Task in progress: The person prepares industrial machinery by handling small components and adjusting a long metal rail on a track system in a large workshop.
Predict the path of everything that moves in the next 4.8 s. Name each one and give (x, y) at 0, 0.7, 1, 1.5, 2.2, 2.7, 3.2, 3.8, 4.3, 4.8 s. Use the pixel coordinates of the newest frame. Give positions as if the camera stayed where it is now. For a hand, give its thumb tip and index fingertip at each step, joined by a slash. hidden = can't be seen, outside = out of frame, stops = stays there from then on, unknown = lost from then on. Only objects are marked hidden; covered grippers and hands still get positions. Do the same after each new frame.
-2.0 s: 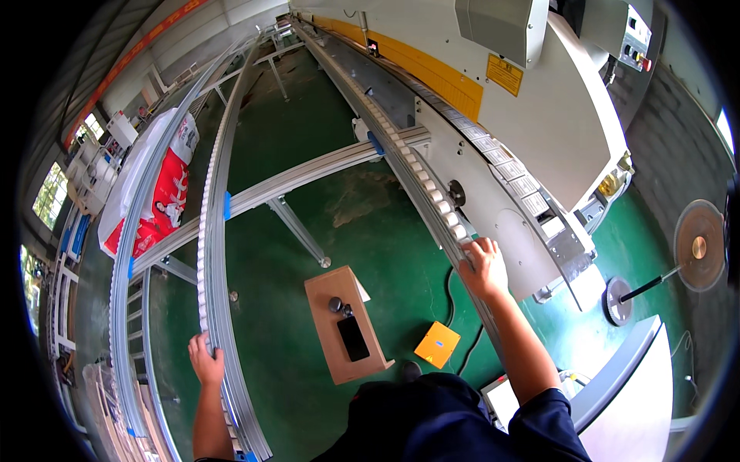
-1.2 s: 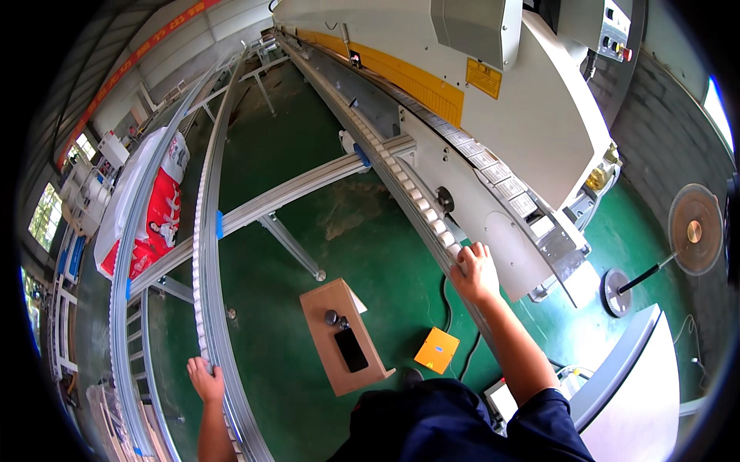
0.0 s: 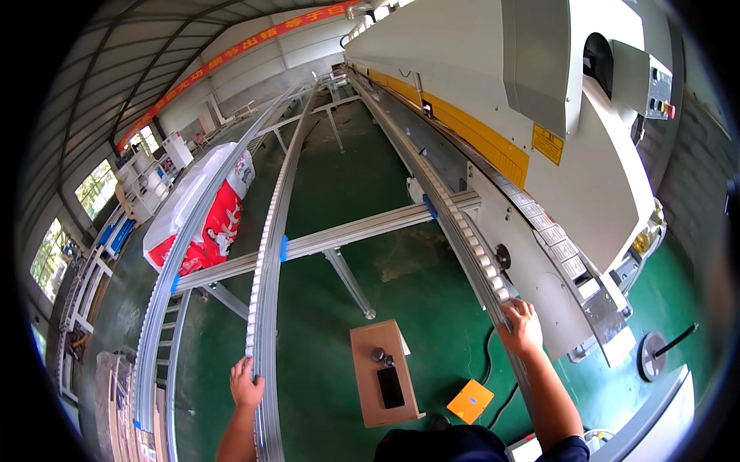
left hand: (258, 378)/(249, 360) (259, 377)/(251, 361) (256, 376)/(246, 366) (258, 376)/(250, 361) (256, 377)/(251, 362) (255, 376)/(248, 362) (250, 375)/(243, 369) (248, 375)/(242, 369) (249, 372)/(238, 364) (245, 367)/(239, 362)

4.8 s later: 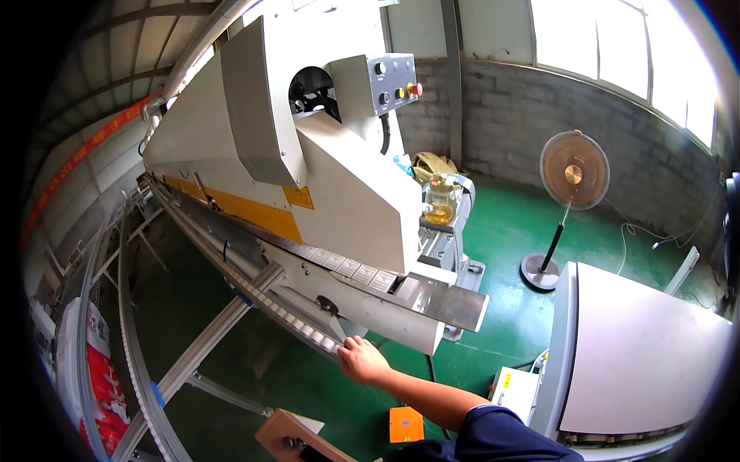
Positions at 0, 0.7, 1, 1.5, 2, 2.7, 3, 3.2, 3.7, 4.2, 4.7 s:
right hand: (344, 361)/(344, 356) (342, 362)/(341, 357) (340, 365)/(337, 356) (337, 369)/(332, 355) (341, 363)/(343, 357) (364, 351)/(361, 347) (359, 344)/(357, 340) stops

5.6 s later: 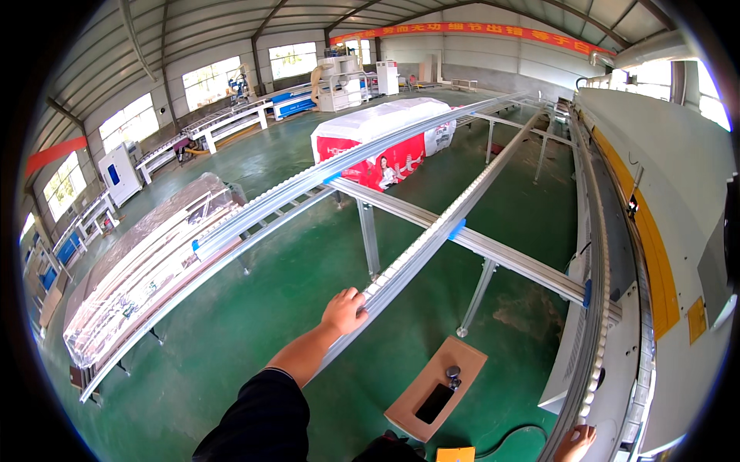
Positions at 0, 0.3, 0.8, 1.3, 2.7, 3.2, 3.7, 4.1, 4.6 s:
left hand: (365, 312)/(362, 305) (360, 307)/(358, 299) (350, 301)/(349, 296) (352, 303)/(351, 284) unknown

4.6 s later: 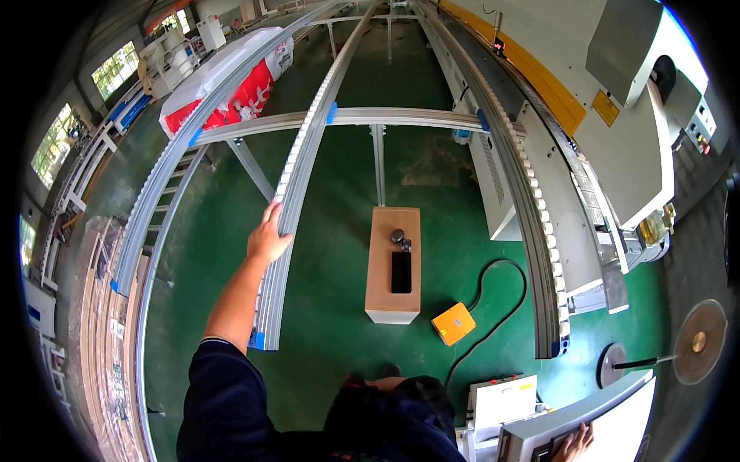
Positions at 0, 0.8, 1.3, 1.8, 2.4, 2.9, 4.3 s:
left hand: (286, 236)/(277, 204) (290, 246)/(278, 213) (285, 302)/(277, 268) (274, 349)/(261, 321) (273, 312)/(257, 278) (268, 262)/(261, 228) (273, 243)/(265, 212)

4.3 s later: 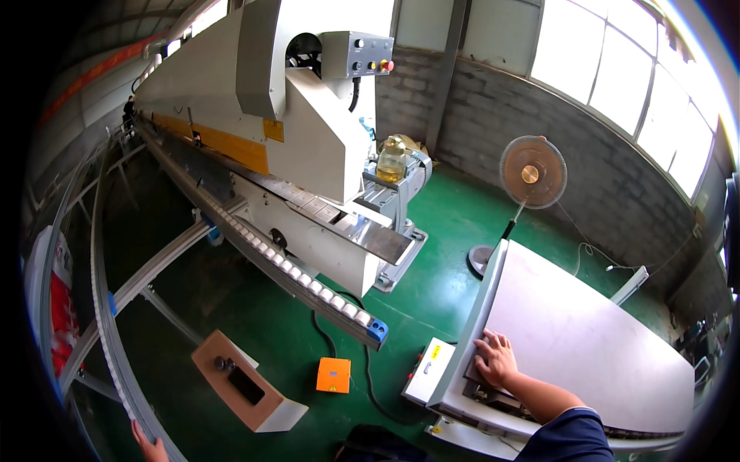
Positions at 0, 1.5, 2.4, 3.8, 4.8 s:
right hand: (478, 360)/(477, 343) (492, 349)/(490, 334) (493, 345)/(493, 329) (487, 344)/(485, 327) (479, 357)/(478, 341)

